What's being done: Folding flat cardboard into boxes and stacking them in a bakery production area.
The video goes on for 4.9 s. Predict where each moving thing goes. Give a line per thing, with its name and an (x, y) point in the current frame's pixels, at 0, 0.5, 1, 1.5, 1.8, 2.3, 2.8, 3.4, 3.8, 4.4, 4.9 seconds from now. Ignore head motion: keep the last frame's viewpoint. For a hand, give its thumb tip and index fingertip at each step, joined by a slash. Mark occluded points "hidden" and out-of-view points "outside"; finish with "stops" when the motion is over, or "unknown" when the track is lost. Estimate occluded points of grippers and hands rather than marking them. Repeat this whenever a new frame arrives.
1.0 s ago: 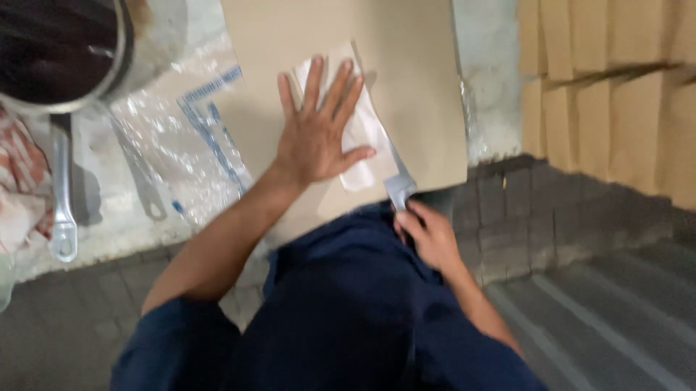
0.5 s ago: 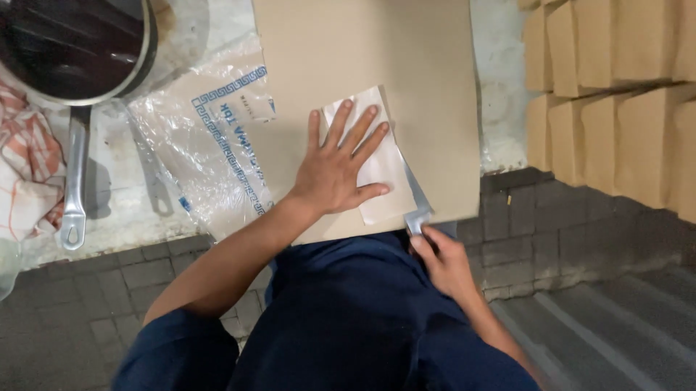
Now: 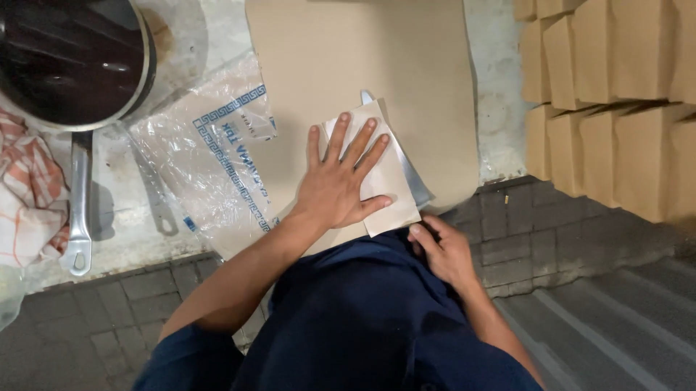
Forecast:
large black-handled kitchen knife: (412, 180) (450, 160) (428, 126) (424, 116) stops
white paper liner sheet: (372, 171) (373, 174) (344, 148) (335, 145) (337, 145) (291, 165) (344, 171) (335, 178) (323, 176) (329, 173) (322, 188)
brown cardboard box with hinged lid: hidden outside outside outside outside (406, 97) (299, 166) (297, 175) (297, 168) (307, 164) (271, 204)
left hand: (393, 200)/(385, 138) (392, 204)/(386, 139) (348, 177)/(322, 96) (339, 181)/(284, 130) (320, 180)/(290, 132) (249, 148)/(253, 143) (308, 165)/(317, 143) (305, 160)/(310, 161) (278, 189)/(281, 190) (290, 189)/(282, 189) (254, 162)/(188, 101)
right hand: (414, 227)/(410, 229) (446, 208)/(436, 210) (445, 181)/(457, 157) (424, 3)/outside (409, 35)/(423, 15) (429, 153)/(430, 153) (375, 208)/(372, 212) (365, 194)/(365, 177) (359, 200)/(372, 171) (357, 202)/(373, 175) (380, 187)/(395, 151)

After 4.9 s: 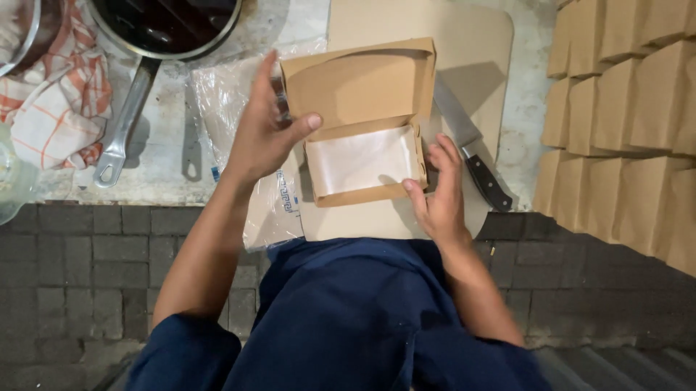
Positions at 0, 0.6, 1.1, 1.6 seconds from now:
brown cardboard box with hinged lid: (361, 125) (378, 155) (385, 128) (385, 122)
left hand: (319, 115)/(272, 52) (333, 205)/(348, 153) (356, 188)/(342, 151) (378, 196)/(360, 133)
right hand: (409, 179)/(432, 148) (405, 152)/(461, 121) (360, 185)/(376, 154) (385, 199)/(389, 148)

